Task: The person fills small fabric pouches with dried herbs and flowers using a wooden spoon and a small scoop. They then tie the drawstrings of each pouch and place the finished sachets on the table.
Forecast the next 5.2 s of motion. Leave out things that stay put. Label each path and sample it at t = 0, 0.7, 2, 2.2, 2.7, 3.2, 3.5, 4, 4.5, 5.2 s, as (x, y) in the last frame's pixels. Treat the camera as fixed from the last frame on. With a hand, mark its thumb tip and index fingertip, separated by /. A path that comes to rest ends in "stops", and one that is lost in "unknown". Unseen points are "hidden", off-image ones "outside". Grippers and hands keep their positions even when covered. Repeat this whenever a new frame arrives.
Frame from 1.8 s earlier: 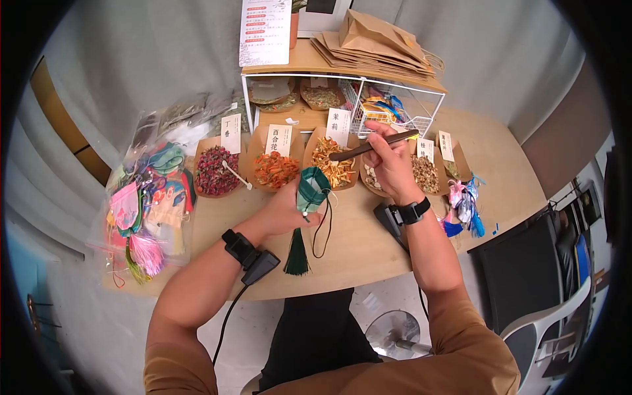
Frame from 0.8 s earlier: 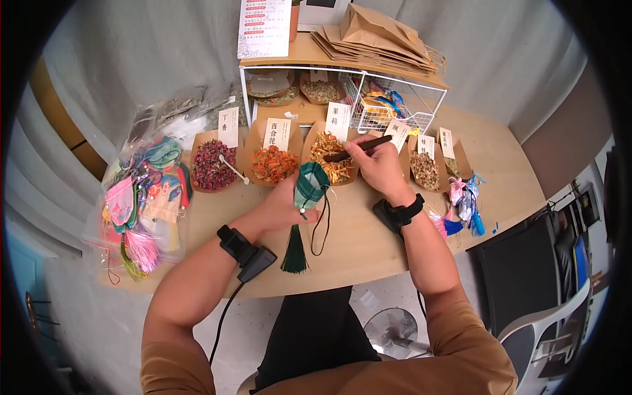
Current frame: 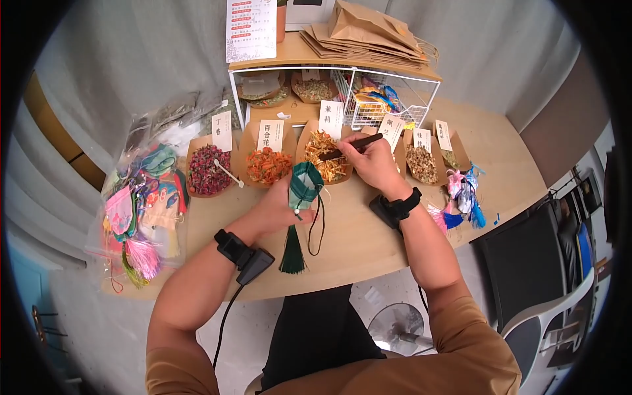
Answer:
dark wooden spoon: (352, 147) (368, 135) (368, 140) (360, 146) (352, 152) (360, 144) (370, 137) (357, 149) (369, 139) (359, 147)
right hand: (342, 145)/(343, 147) (359, 129)/(354, 120) (358, 129)/(356, 137) (349, 142)/(352, 149) (341, 151)/(342, 152) (350, 140)/(346, 137) (359, 131)/(355, 128) (350, 138)/(342, 138) (359, 132)/(359, 140) (349, 142)/(348, 142)

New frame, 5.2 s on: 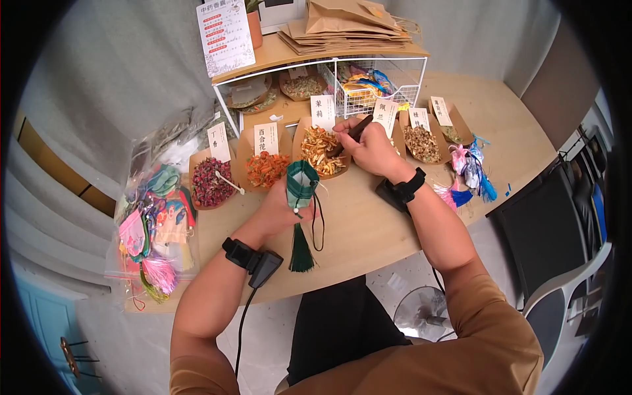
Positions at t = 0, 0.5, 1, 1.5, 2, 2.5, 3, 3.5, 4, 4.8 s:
dark wooden spoon: (352, 136) (361, 124) (343, 150) (354, 132) (353, 135) (355, 135) (349, 149) (356, 135) (357, 132) (356, 137)
right hand: (341, 133)/(340, 134) (348, 120)/(343, 116) (333, 141)/(327, 142) (342, 130)/(345, 137) (344, 133)/(347, 137) (344, 133)/(350, 141) (338, 154)/(340, 153) (344, 136)/(342, 128) (351, 121)/(348, 118) (346, 136)/(354, 142)

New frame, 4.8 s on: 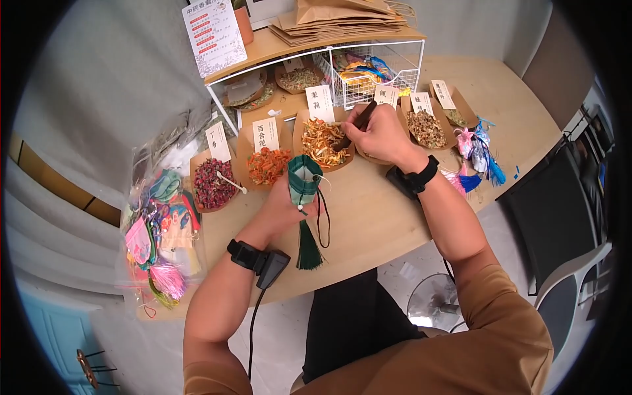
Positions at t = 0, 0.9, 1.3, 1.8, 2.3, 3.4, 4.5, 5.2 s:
right hand: (346, 126)/(355, 131) (344, 122)/(348, 126) (350, 108)/(352, 111) (340, 127)/(342, 131) (347, 110)/(344, 110) (340, 121)/(336, 112) (333, 131)/(338, 132) (335, 144)/(338, 144)

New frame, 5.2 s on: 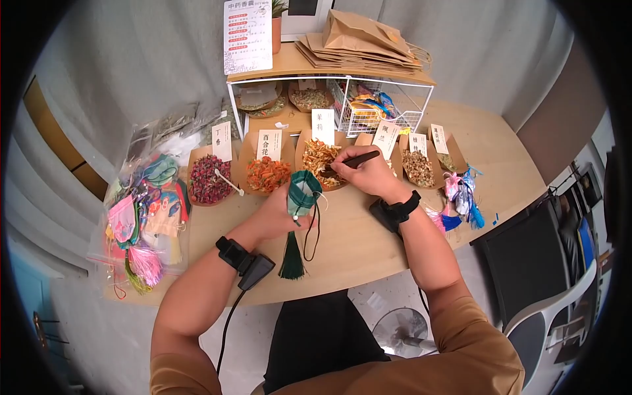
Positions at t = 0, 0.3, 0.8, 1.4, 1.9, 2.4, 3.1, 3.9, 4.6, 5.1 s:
dark wooden spoon: (352, 163) (353, 158) (364, 148) (365, 148) (350, 160) (362, 149) (356, 153) (347, 164) (344, 163) (356, 152)
right hand: (336, 166)/(338, 167) (338, 159)/(336, 158) (349, 144)/(344, 140) (346, 150)/(345, 150) (336, 165)/(336, 163) (345, 147)/(340, 144) (344, 150)/(342, 154) (332, 169)/(332, 168) (329, 168)/(329, 166) (338, 154)/(336, 152)

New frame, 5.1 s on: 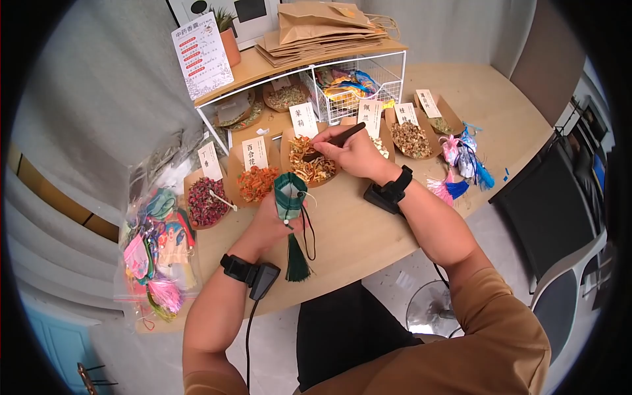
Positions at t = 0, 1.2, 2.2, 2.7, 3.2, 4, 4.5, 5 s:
dark wooden spoon: (335, 141) (335, 138) (344, 128) (327, 154) (345, 132) (339, 141) (343, 130) (325, 154)
right hand: (317, 148)/(314, 146) (323, 138)/(321, 140) (328, 131)/(326, 131) (318, 154)/(313, 157) (328, 136)/(335, 136) (324, 146)/(330, 149) (326, 131)/(327, 128) (311, 149)/(310, 148)

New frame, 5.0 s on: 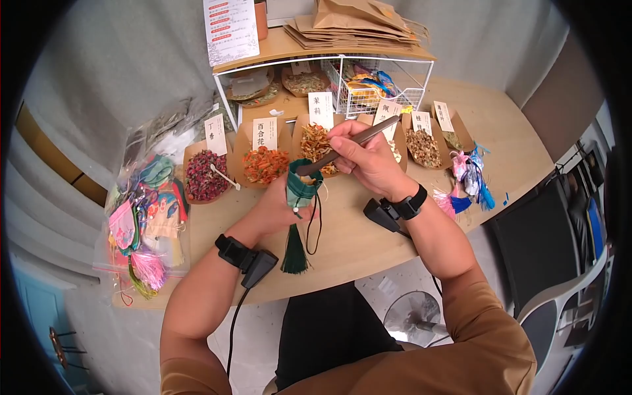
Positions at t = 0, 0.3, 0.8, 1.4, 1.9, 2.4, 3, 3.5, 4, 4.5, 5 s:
dark wooden spoon: (349, 145) (364, 128) (348, 145) (362, 131) (352, 145) (352, 137) (354, 136) (366, 124) (362, 127) (352, 136) (352, 137)
right hand: (336, 138)/(333, 137) (347, 124)/(350, 131) (333, 149)/(335, 147) (343, 130)/(340, 122) (339, 139)/(333, 137) (337, 144)/(338, 142) (339, 138)/(336, 137) (358, 118)/(350, 115) (347, 124)/(345, 128) (338, 140)/(338, 138) (337, 137)/(336, 137)

